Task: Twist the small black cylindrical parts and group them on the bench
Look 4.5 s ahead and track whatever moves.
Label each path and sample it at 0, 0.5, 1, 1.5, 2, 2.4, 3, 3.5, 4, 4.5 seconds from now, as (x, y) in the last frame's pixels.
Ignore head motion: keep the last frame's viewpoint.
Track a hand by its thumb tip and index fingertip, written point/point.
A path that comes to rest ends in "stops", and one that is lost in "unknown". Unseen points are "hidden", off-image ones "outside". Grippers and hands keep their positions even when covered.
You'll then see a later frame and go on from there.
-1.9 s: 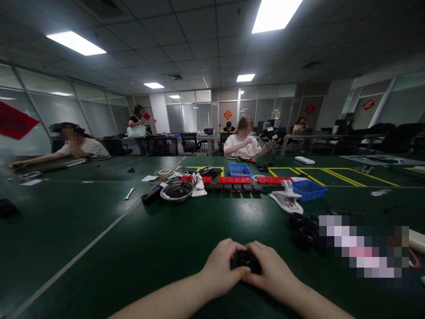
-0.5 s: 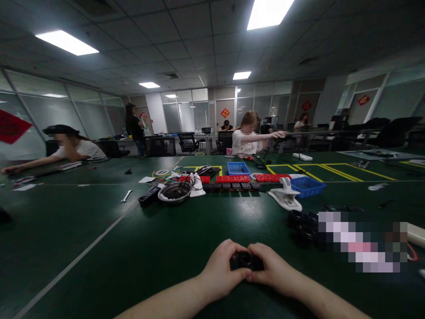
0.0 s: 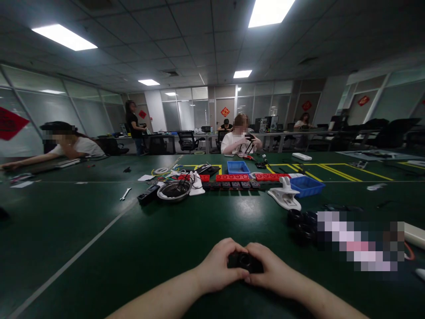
right hand: (246, 280)/(242, 265) (252, 285)/(243, 268) (251, 286)/(244, 269) (244, 276)/(246, 262) (252, 283)/(247, 270) (248, 284)/(249, 268) (249, 283)/(245, 267) (250, 282)/(248, 267) (245, 272)/(248, 262) (247, 280)/(245, 265)

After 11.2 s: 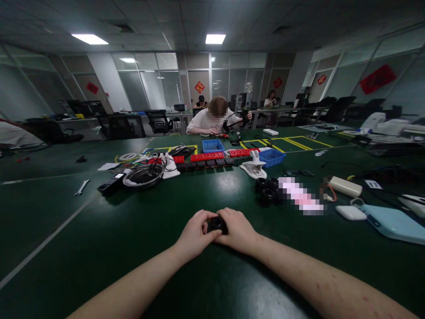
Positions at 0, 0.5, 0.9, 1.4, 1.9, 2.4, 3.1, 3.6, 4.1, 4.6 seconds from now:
right hand: (214, 237)/(218, 223) (218, 245)/(219, 232) (221, 245)/(216, 233) (217, 240)/(223, 231) (219, 244)/(215, 231) (221, 242)/(215, 233) (220, 243)/(223, 231) (216, 244)/(217, 229) (224, 243)/(217, 233) (222, 243)/(217, 233)

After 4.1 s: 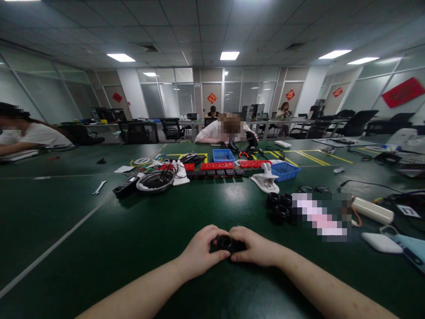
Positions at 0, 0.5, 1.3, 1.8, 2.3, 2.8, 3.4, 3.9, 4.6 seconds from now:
right hand: (233, 262)/(226, 250) (231, 262)/(225, 249) (225, 265)/(227, 247) (229, 265)/(227, 252) (229, 266)/(227, 251) (230, 264)/(230, 249) (224, 260)/(226, 246) (229, 267)/(228, 253) (227, 261)/(232, 249)

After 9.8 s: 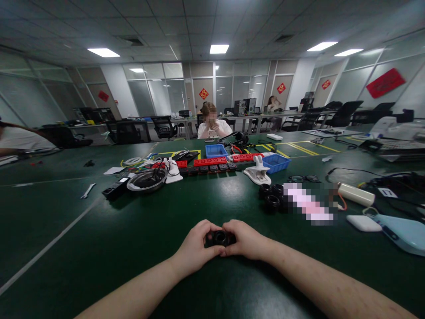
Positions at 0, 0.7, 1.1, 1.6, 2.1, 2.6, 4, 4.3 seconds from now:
left hand: (224, 249)/(222, 236) (222, 248)/(222, 236) (221, 249)/(222, 235) (222, 249)/(222, 235) (221, 241)/(220, 229) (222, 246)/(223, 232) stops
right hand: (220, 257)/(226, 243) (224, 257)/(221, 243) (225, 257)/(220, 243) (223, 257)/(223, 245) (218, 245)/(224, 234) (221, 253)/(222, 242) stops

